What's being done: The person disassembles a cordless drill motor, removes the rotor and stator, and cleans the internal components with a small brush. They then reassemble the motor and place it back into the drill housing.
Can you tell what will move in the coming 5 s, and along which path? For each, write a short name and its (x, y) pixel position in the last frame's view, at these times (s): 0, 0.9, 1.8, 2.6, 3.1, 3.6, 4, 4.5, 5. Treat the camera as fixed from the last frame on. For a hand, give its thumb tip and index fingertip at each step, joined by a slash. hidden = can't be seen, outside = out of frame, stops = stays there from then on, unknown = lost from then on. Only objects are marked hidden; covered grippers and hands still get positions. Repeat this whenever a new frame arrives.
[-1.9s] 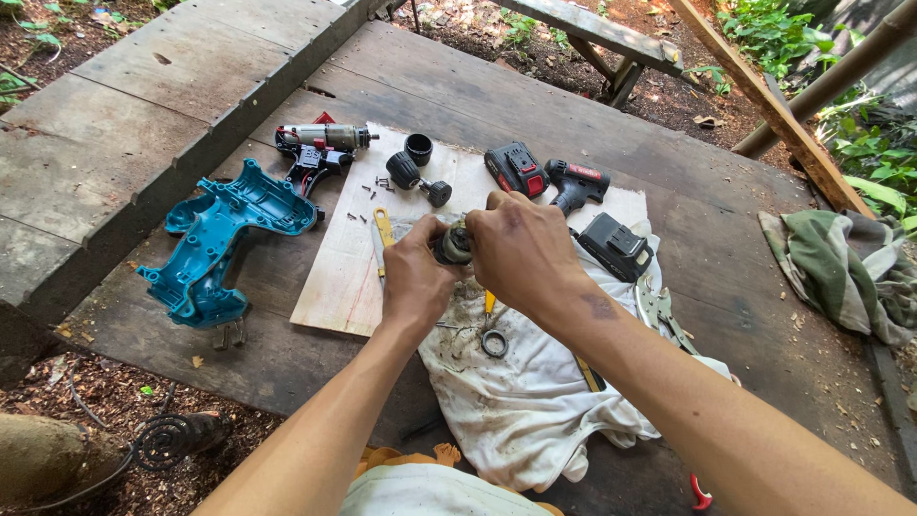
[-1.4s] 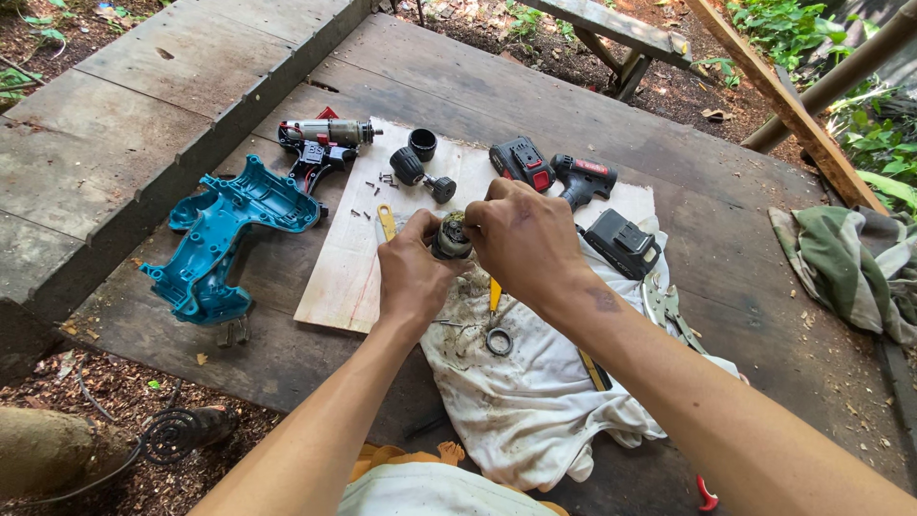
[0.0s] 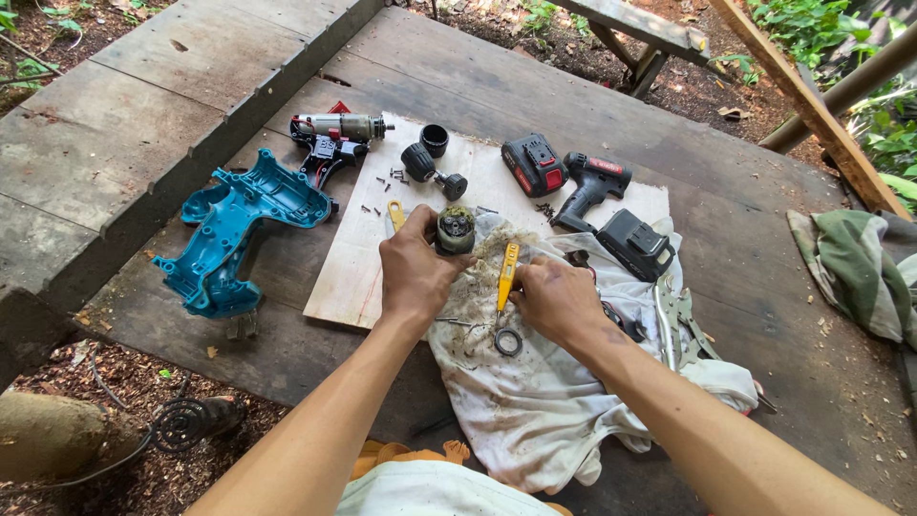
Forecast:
metal ring gear: (507, 343) (507, 343) (507, 343) (503, 339) (499, 239) (473, 232) (467, 229) (467, 230) (460, 228)
right hand: (513, 291)/(516, 283) (473, 236)/(477, 229) (472, 229)/(472, 222) (500, 354)/(521, 323) (493, 255)/(525, 237) (467, 249)/(498, 219) (461, 248)/(490, 218) (467, 244)/(478, 214) (464, 242)/(470, 213)

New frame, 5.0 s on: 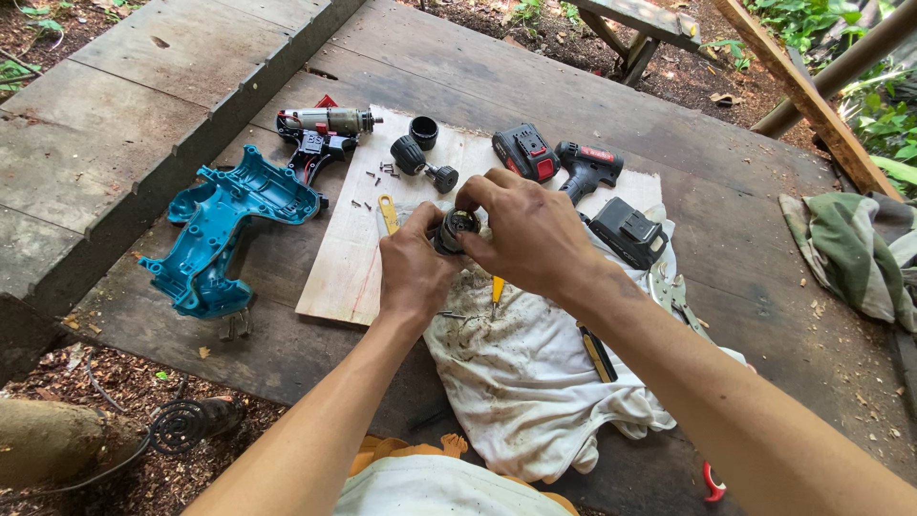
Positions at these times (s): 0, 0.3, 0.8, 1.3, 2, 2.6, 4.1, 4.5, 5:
right hand: (463, 238)/(469, 208) (460, 237)/(472, 206) (459, 226)/(469, 197) (448, 237)/(464, 224) (451, 226)/(468, 262) (461, 227)/(482, 263) (461, 247)/(486, 245) (482, 216)/(487, 204) (462, 245)/(467, 214)

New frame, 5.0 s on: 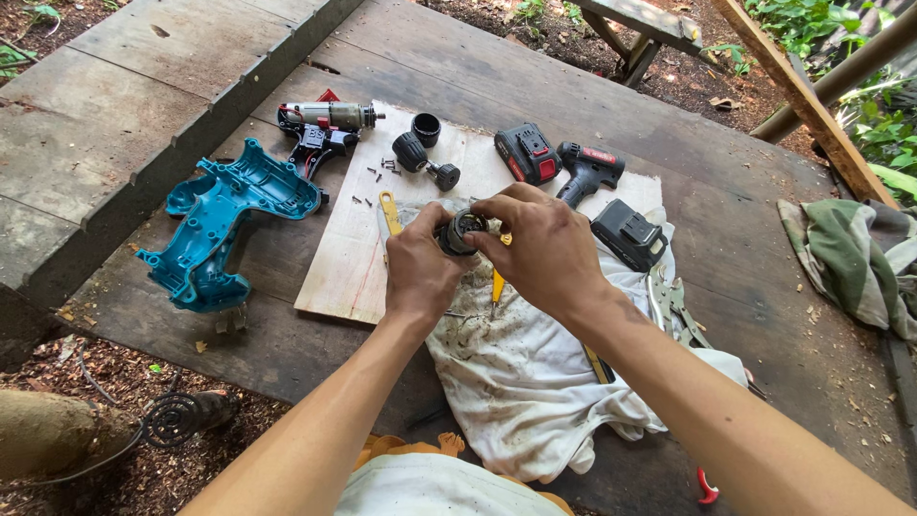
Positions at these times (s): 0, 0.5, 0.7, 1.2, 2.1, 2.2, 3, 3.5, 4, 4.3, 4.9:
cylindrical drill gearbox: (458, 235) (458, 234) (459, 236) (460, 229) (481, 224) (486, 209) (519, 128) (540, 128) (538, 124) (544, 121) (551, 121)
metal ring gear: (466, 226) (466, 227) (466, 229) (461, 223) (486, 221) (492, 203) (522, 71) (548, 69) (546, 67) (552, 64) (561, 68)
left hand: (478, 248)/(460, 228) (475, 247)/(456, 232) (477, 245)/(459, 231) (473, 247)/(453, 225) (496, 229)/(483, 209) (500, 232)/(489, 197) (563, 104)/(549, 88) (582, 94)/(577, 91) (581, 95)/(569, 88) (583, 97)/(577, 85) (599, 108)/(584, 90)
right hand: (470, 239)/(475, 208) (471, 231)/(481, 212) (467, 236)/(477, 216) (474, 224)/(477, 207) (490, 235)/(482, 214) (513, 209)/(493, 204) (521, 219)/(487, 210) (541, 180)/(514, 233) (524, 223)/(507, 187) (539, 214)/(505, 192) (545, 215)/(515, 191)

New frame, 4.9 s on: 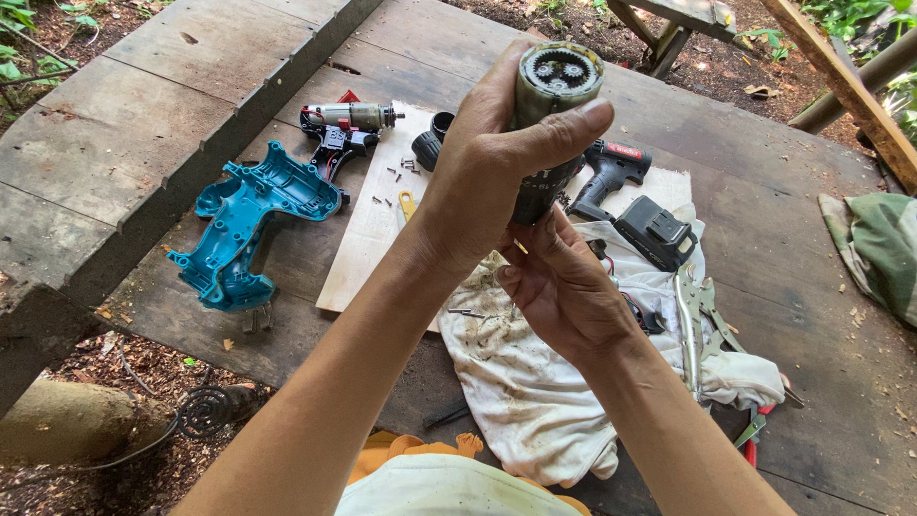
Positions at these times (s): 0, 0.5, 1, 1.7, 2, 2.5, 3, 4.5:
cylindrical drill gearbox: (552, 125) (564, 119) (570, 118) (568, 142) (568, 158) (524, 186) (480, 245) (469, 243)
metal ring gear: (560, 70) (573, 88) (578, 94) (577, 129) (554, 150) (527, 174) (483, 238) (471, 235)
yellow tester screwdriver: (518, 284) (518, 284) (518, 284) (518, 284) (518, 284) (518, 284) (531, 281) (487, 238)
left hand: (596, 112)/(582, 93) (602, 150)/(582, 109) (599, 150)/(570, 106) (570, 163)/(561, 103) (567, 177)/(567, 129) (543, 212)/(522, 171) (507, 272)/(497, 232) (495, 261)/(487, 229)
right hand: (550, 220)/(520, 195) (575, 185)/(539, 198) (623, 115)/(634, 93) (587, 170)/(601, 137) (581, 187)/(605, 157) (614, 155)/(613, 154) (536, 278)/(525, 267) (499, 238)/(505, 260)

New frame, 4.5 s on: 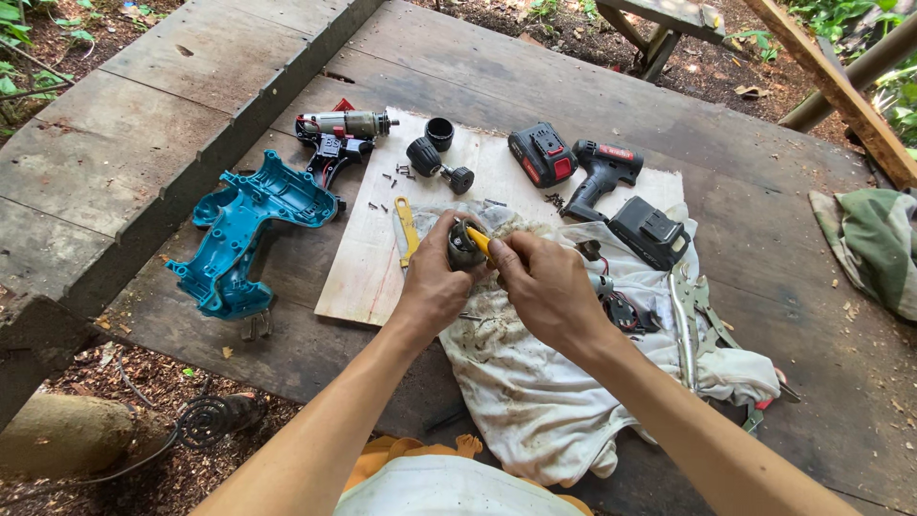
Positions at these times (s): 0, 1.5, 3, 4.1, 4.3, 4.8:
yellow tester screwdriver: (481, 241) (509, 311) (509, 311) (510, 299) (556, 248) (510, 271)
left hand: (490, 263)/(481, 231) (502, 276)/(488, 241) (503, 277)/(487, 230) (497, 277)/(478, 239) (498, 273)/(478, 242) (494, 264)/(482, 240)
right hand: (493, 240)/(499, 262) (488, 258)/(492, 245) (481, 236)/(484, 226) (512, 304)/(543, 302) (575, 263)/(576, 268) (521, 288)/(530, 260)

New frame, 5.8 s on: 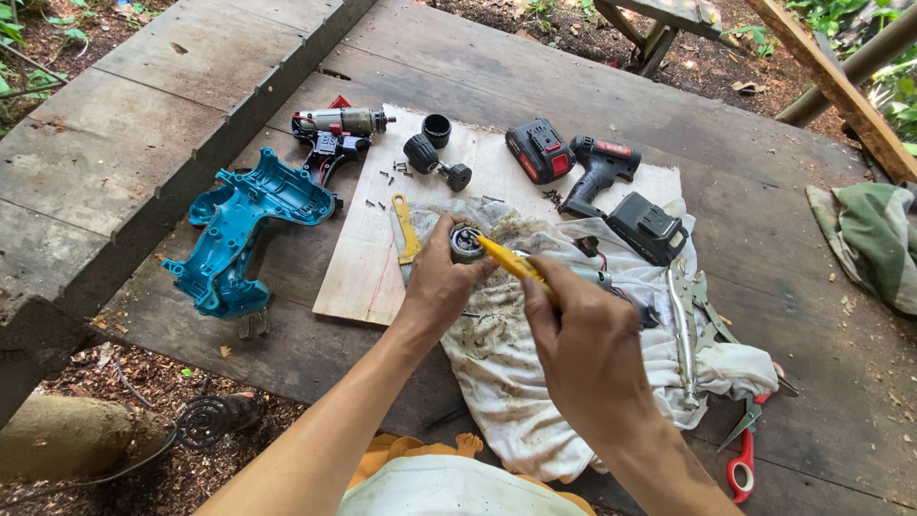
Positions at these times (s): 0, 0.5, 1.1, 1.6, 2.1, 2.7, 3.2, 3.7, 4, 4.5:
cylindrical drill gearbox: (466, 245) (471, 247) (470, 250) (464, 251) (471, 252) (471, 252) (481, 263) (482, 259) (475, 250) (473, 258)
metal ring gear: (467, 241) (471, 242) (470, 244) (463, 237) (471, 244) (471, 245) (478, 249) (484, 253) (475, 244) (475, 250)
yellow tester screwdriver: (512, 262) (530, 260) (553, 224) (512, 275) hidden hidden (522, 306) (522, 306) (519, 280) (533, 235)
left hand: (498, 252)/(478, 234) (502, 258)/(481, 235) (497, 268)/(477, 239) (469, 239)/(475, 233) (483, 278)/(471, 239) (486, 272)/(473, 233) (480, 281)/(486, 242) (490, 278)/(486, 240) (489, 271)/(483, 234) (468, 253)/(481, 235)
right hand: (528, 280)/(535, 252) (542, 286)/(549, 247) (570, 265)/(588, 231) (531, 297)/(539, 277) (490, 248)/(484, 229) (495, 256)/(485, 231) (487, 258)/(484, 243) (533, 229)/(535, 227) (521, 304)/(547, 291) (546, 235)/(536, 232)

